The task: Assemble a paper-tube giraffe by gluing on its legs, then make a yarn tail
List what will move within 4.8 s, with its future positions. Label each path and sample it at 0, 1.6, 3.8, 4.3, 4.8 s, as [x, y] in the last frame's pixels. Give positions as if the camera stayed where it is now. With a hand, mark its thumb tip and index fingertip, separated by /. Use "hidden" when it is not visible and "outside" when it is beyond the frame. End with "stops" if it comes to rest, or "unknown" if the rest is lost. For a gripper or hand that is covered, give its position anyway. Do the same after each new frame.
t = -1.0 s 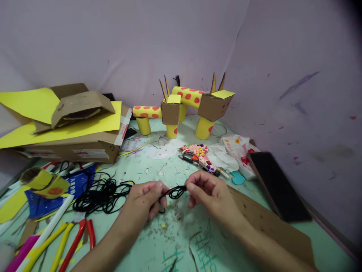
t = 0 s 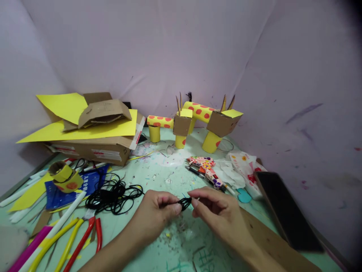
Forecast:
small black yarn bundle (tassel): [184, 202] [192, 193] [189, 198] stops
scissors with red and yellow handles: [84, 234] hidden hidden [163, 239] [131, 262]
right hand: [192, 201]/[186, 197] [195, 192]/[193, 195] [192, 199]/[190, 204] [194, 196]/[192, 201] [194, 195]/[191, 198]

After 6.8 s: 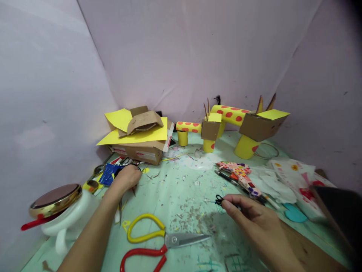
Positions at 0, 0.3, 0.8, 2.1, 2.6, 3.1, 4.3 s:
small black yarn bundle (tassel): [219, 200] [218, 200] [219, 200] hidden hidden [191, 223] [198, 208]
loose pile of black yarn: [126, 168] [114, 163] [123, 164] stops
scissors with red and yellow handles: [165, 241] [165, 241] [169, 238] [140, 189] stops
blue plastic packet: [110, 175] [115, 166] stops
left hand: [134, 170]/[136, 172] [131, 165]/[133, 158] [174, 252]/[178, 237] [182, 202]/[187, 199] [182, 205]/[188, 205] [182, 192]/[185, 192] [197, 208]/[193, 196]

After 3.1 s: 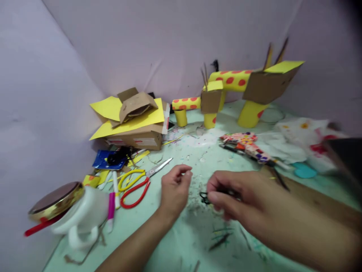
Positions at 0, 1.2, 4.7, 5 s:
small black yarn bundle (tassel): [204, 198] [208, 183] [236, 162] [236, 164]
left hand: [189, 171]/[192, 170] [208, 183]/[201, 173] unknown
right hand: [201, 192]/[210, 198] [215, 169]/[204, 185] [244, 169]/[249, 171] [244, 167]/[243, 168]

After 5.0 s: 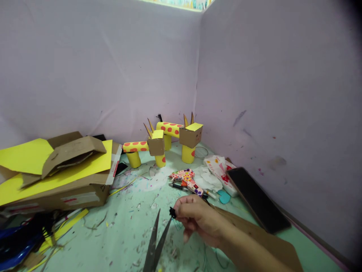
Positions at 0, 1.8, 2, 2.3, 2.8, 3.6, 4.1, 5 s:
small black yarn bundle (tassel): [173, 213] [159, 217] [158, 218] [152, 236] [153, 247] [155, 245] [155, 245] [146, 249]
right hand: [178, 215]/[178, 217] [164, 215]/[162, 216] [160, 226]/[162, 219] [152, 244]/[158, 222] [155, 241]/[157, 235] [159, 227]/[161, 216] [149, 254]/[161, 254] [154, 261]/[159, 253]

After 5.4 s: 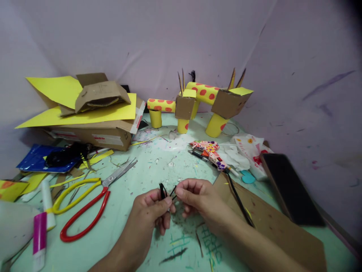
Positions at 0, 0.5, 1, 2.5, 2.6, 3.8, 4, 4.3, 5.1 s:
small black yarn bundle (tassel): [165, 193] [164, 193] [165, 194] [166, 183] [166, 183] [167, 182] [165, 179] stops
left hand: [174, 198]/[174, 210] [176, 199]/[173, 210] [176, 199]/[174, 210] [180, 187]/[176, 194] [179, 187]/[176, 193] [175, 185]/[173, 195] [175, 180]/[173, 187] stops
right hand: [172, 190]/[177, 196] [177, 176]/[182, 206] [173, 183]/[180, 205] [176, 188]/[177, 190] [176, 190]/[176, 189] [179, 191]/[175, 190] [177, 190]/[177, 190] [181, 191]/[180, 189] [174, 190]/[175, 184]

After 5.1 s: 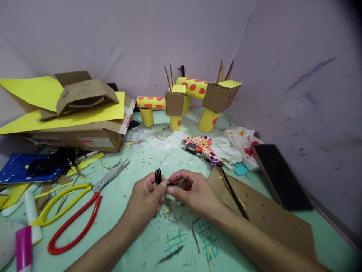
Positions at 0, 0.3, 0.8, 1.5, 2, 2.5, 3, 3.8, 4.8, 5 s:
small black yarn bundle (tassel): [159, 178] [163, 178] [158, 176] [161, 182] [162, 184] [160, 181] [159, 181] [161, 185] stops
left hand: [170, 180]/[166, 187] [171, 185]/[169, 188] [168, 181]/[166, 188] [173, 188]/[169, 191] [171, 189]/[169, 193] [170, 185]/[168, 189] [168, 184]/[166, 189] [171, 188]/[171, 187] [168, 184]/[167, 188] [168, 184]/[168, 186]
right hand: [168, 189]/[168, 183] [173, 184]/[172, 183] [182, 173]/[185, 164] [174, 189]/[178, 172] [173, 190]/[177, 174] [172, 190]/[174, 173] [175, 193]/[174, 175] [172, 190]/[174, 175] [175, 190]/[174, 189] [179, 191]/[175, 187]

